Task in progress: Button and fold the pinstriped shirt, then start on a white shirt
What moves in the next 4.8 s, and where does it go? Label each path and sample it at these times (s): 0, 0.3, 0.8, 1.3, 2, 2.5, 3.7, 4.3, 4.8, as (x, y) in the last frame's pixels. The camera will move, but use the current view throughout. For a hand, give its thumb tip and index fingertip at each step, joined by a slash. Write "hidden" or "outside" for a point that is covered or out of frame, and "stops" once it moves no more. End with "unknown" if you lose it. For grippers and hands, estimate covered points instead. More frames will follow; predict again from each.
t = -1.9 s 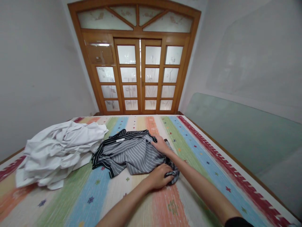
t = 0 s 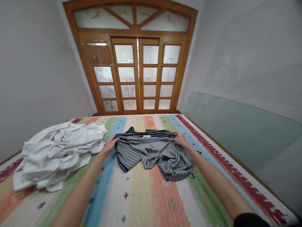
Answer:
black pinstriped shirt: (153, 151) (151, 151) (149, 150) (151, 152) (151, 154) (151, 154) (150, 145) (148, 143) (148, 141)
left hand: (120, 138)/(120, 139) (112, 135)/(111, 133) (111, 131)/(108, 130) (130, 127)/(128, 129) (135, 141)/(137, 139) (139, 142)/(139, 140) (120, 150)/(119, 146) (126, 143)/(127, 144) (114, 120)/(115, 123)
right hand: (173, 139)/(171, 135) (174, 139)/(177, 139) (178, 131)/(185, 133) unknown

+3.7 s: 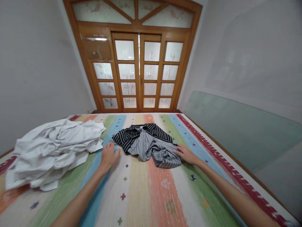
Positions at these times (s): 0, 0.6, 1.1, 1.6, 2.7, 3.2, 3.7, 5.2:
black pinstriped shirt: (149, 144) (146, 143) (147, 140) (146, 145) (138, 141) (136, 142) (141, 142) (140, 142)
left hand: (118, 149)/(116, 145) (124, 142)/(125, 143) (112, 118)/(113, 121) (127, 164)/(125, 155) (105, 156)/(107, 151) (121, 187)/(118, 170) (110, 174)/(114, 165) (68, 147)/(69, 142)
right hand: (173, 152)/(173, 147) (173, 143)/(173, 145) (183, 125)/(182, 124) (160, 151)/(161, 153) (137, 134)/(139, 130) (142, 134)/(140, 132) (175, 154)/(169, 144) unknown

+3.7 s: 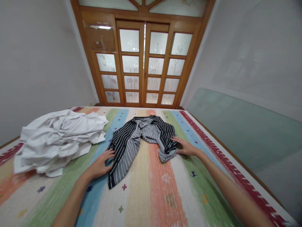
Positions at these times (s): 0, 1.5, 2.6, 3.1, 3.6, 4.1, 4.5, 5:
black pinstriped shirt: (143, 136) (143, 136) (145, 140) (145, 140) (145, 140) (145, 137) (144, 145) (141, 150)
left hand: (112, 165)/(116, 157) (72, 137)/(73, 132) (97, 150)/(93, 149) (99, 143)/(99, 145) (111, 159)/(111, 149) (94, 136)/(95, 136) (94, 144)/(95, 142) (127, 173)/(127, 175)

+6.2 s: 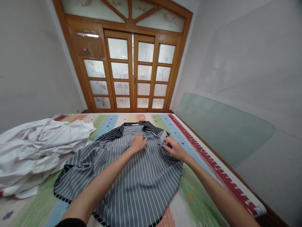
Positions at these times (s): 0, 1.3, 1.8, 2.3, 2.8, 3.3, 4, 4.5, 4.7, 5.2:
left hand: (146, 139)/(144, 138) (141, 122)/(137, 117) (138, 130)/(138, 125) (143, 147)/(143, 141) (141, 142)/(143, 138) (160, 209)/(158, 199) (136, 203)/(141, 202) (92, 145)/(92, 143) (85, 157)/(84, 149) (84, 161)/(82, 157)
right hand: (164, 147)/(167, 149) (180, 151)/(181, 152) (160, 172)/(160, 173) (171, 161)/(172, 162) (186, 188)/(186, 186) (182, 174)/(185, 176) (181, 165)/(181, 164) (135, 150)/(134, 149) (120, 140)/(119, 136) (129, 125)/(128, 124)

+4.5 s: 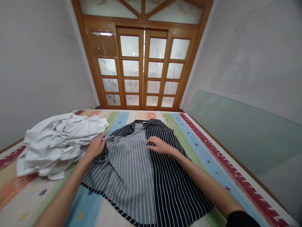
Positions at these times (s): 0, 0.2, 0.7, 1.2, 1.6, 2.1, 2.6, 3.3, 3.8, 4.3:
black pinstriped shirt: (144, 168) (144, 167) (145, 166) (146, 167) (150, 167) (150, 166) (151, 165) (149, 161) stops
left hand: (107, 139)/(107, 137) (101, 149)/(99, 142) (100, 153)/(98, 150) (97, 152)/(92, 154) (144, 203)/(156, 192) (138, 185)/(150, 182) (174, 226)/outside (142, 131)/(142, 131) (145, 127)/(144, 125) (148, 129)/(145, 124)
right hand: (148, 147)/(146, 146) (133, 136)/(131, 132) (140, 122)/(139, 121) (144, 128)/(142, 127) (145, 129)/(144, 125) (146, 129)/(143, 125) (147, 128)/(144, 124) (149, 128)/(147, 119) (148, 128)/(146, 122) (163, 122)/(162, 121)

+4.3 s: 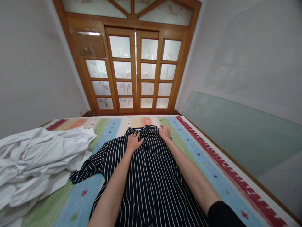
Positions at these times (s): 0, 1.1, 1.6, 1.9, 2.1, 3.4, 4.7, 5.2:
left hand: (143, 138)/(139, 133) (142, 138)/(140, 135) (142, 138)/(141, 135) (142, 138)/(141, 135) (142, 138)/(141, 135) (111, 135)/(112, 140) (89, 145)/(80, 144) unknown
right hand: (159, 129)/(159, 128) (184, 137)/(182, 135) (184, 131)/(188, 134) (197, 138)/(201, 137) (201, 135)/(202, 135) (136, 139)/(135, 137) stops

